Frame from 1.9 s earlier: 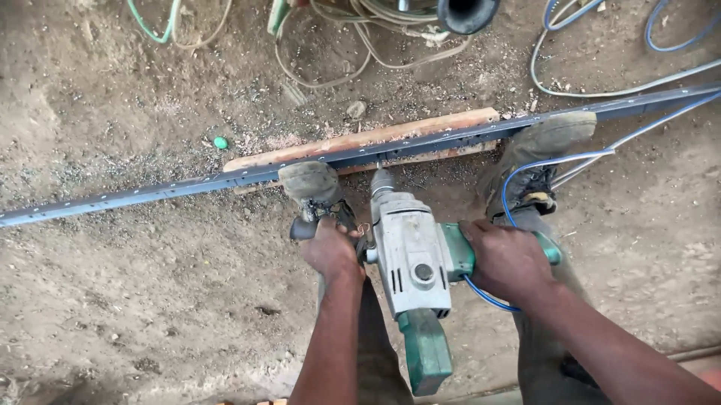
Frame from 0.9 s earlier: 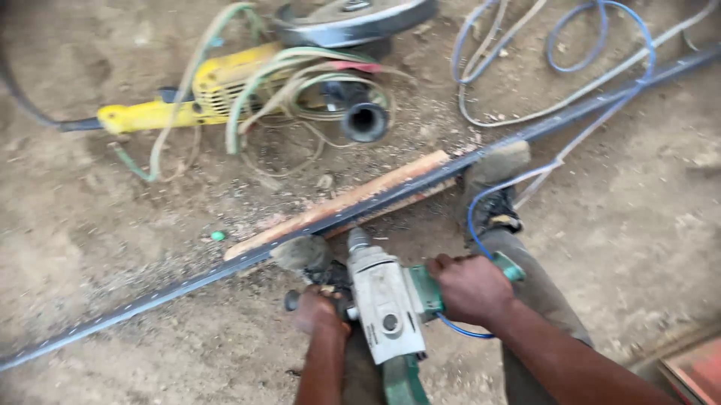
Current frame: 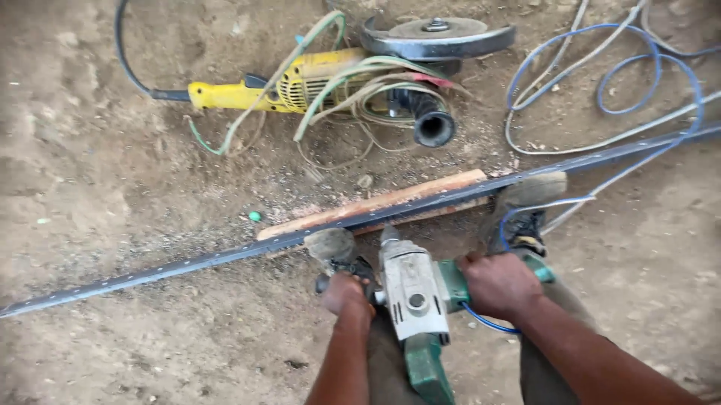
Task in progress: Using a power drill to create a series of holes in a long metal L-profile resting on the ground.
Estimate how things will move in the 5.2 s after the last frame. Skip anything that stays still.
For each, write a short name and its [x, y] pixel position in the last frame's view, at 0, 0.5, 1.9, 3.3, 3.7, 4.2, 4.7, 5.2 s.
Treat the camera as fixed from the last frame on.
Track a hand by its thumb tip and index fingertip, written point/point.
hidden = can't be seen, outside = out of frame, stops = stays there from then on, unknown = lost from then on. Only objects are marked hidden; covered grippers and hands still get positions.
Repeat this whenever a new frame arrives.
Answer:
silver and green power drill: [413, 292] [413, 295] [388, 376] [350, 322] [353, 319] [343, 318] [349, 313] [354, 308]
left hand: [362, 281]/[356, 279] [362, 292]/[359, 292] [306, 353]/[315, 361] [282, 289]/[286, 295] [288, 313]/[285, 307] [288, 316]/[287, 314] [291, 310]/[291, 309] [292, 303]/[297, 307]
right hand: [477, 289]/[471, 274] [474, 272]/[480, 279] [460, 373]/[442, 350] [397, 324]/[396, 305] [402, 311]/[398, 299] [403, 313]/[398, 301] [399, 309]/[399, 293] [397, 307]/[397, 291]

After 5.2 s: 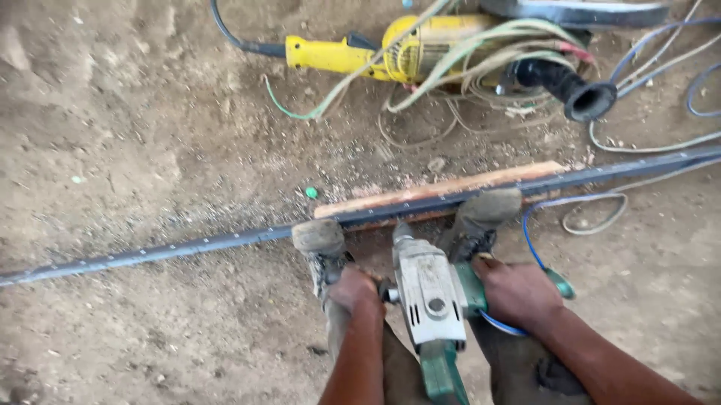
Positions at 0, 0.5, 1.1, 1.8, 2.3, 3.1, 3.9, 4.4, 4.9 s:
silver and green power drill: [430, 295] [426, 299] [421, 290] [438, 316] [420, 312] [423, 312] [418, 320] [408, 309] [407, 305]
left hand: [357, 287]/[360, 292] [353, 281]/[365, 286] [350, 277]/[364, 278] [367, 282]/[371, 284] [350, 281]/[354, 289] [347, 277]/[359, 282] [338, 282]/[337, 280] [334, 294]/[339, 296] [333, 283]/[331, 283]
right hand: [485, 294]/[482, 279] [488, 295]/[484, 279] [481, 277]/[476, 268] [500, 300]/[488, 281] [490, 314]/[471, 294] [491, 319]/[465, 294] [475, 307]/[464, 292] [468, 302]/[461, 288] [467, 298]/[464, 285]

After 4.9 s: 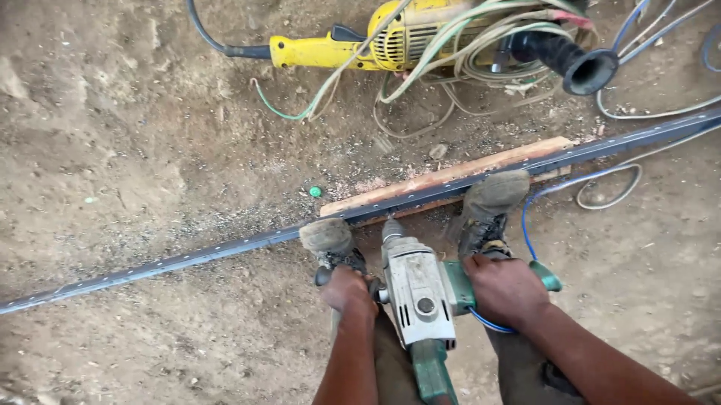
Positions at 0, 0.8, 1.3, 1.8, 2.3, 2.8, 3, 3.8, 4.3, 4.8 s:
silver and green power drill: [419, 295] [419, 293] [418, 291] [420, 296] [401, 328] [361, 314] [360, 316] [357, 305] [365, 297] [361, 301]
left hand: [345, 278]/[343, 278] [369, 291]/[357, 290] [370, 293]/[358, 280] [342, 272]/[350, 277] [327, 305]/[336, 311] [292, 285]/[297, 291] [291, 283]/[299, 288] [287, 262]/[283, 262] [291, 268]/[290, 266] [285, 276]/[286, 274]
right hand: [478, 285]/[474, 272] [477, 279]/[473, 271] [479, 278]/[473, 271] [484, 310]/[471, 288] [464, 329]/[451, 307] [419, 312]/[409, 287] [416, 313]/[405, 289] [414, 293]/[414, 283] [408, 291]/[412, 279] [401, 295]/[406, 285]

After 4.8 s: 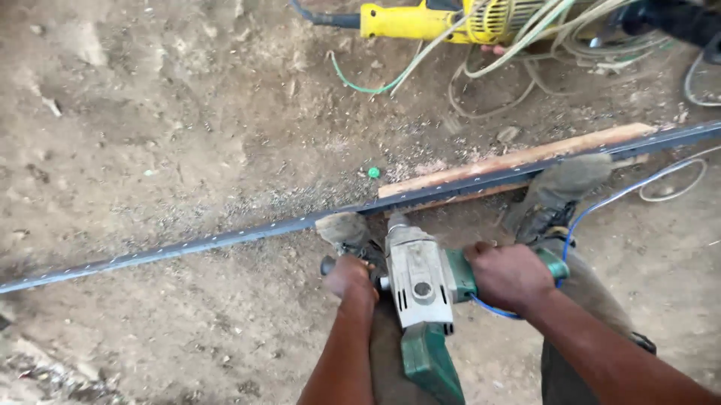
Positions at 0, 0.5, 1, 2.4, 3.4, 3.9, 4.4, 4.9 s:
silver and green power drill: [420, 281] [415, 275] [394, 262] [410, 289] [411, 284] [411, 281] [419, 285] [417, 274]
left hand: [336, 255]/[336, 253] [364, 278]/[365, 276] [385, 275]/[388, 276] [340, 263]/[344, 266] [339, 262]/[344, 264] [352, 264]/[355, 266] [358, 270]/[359, 273] [362, 263]/[370, 268]
right hand: [473, 274]/[477, 265] [483, 270]/[481, 267] [435, 223]/[437, 239] [467, 288]/[463, 273] [467, 275]/[462, 268] [469, 272]/[466, 265] [469, 273]/[468, 274] [472, 263]/[473, 267]

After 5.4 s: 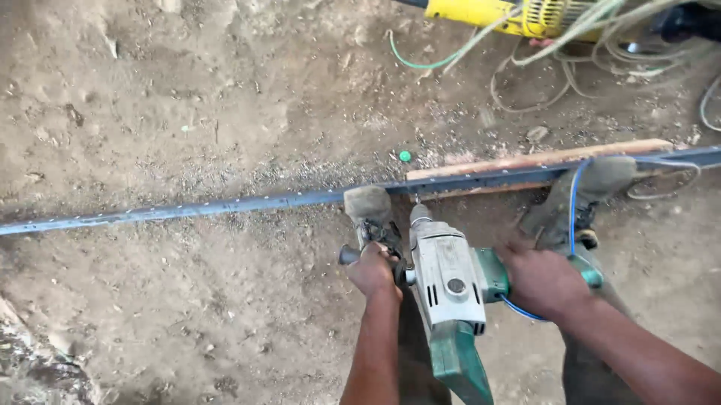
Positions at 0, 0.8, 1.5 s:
silver and green power drill: [448, 279] [565, 318] outside
left hand: [382, 253]/[389, 256] [478, 286]/[470, 290] [630, 273]/[611, 274]
right hand: [518, 287]/[507, 268] [619, 311]/[593, 290] outside

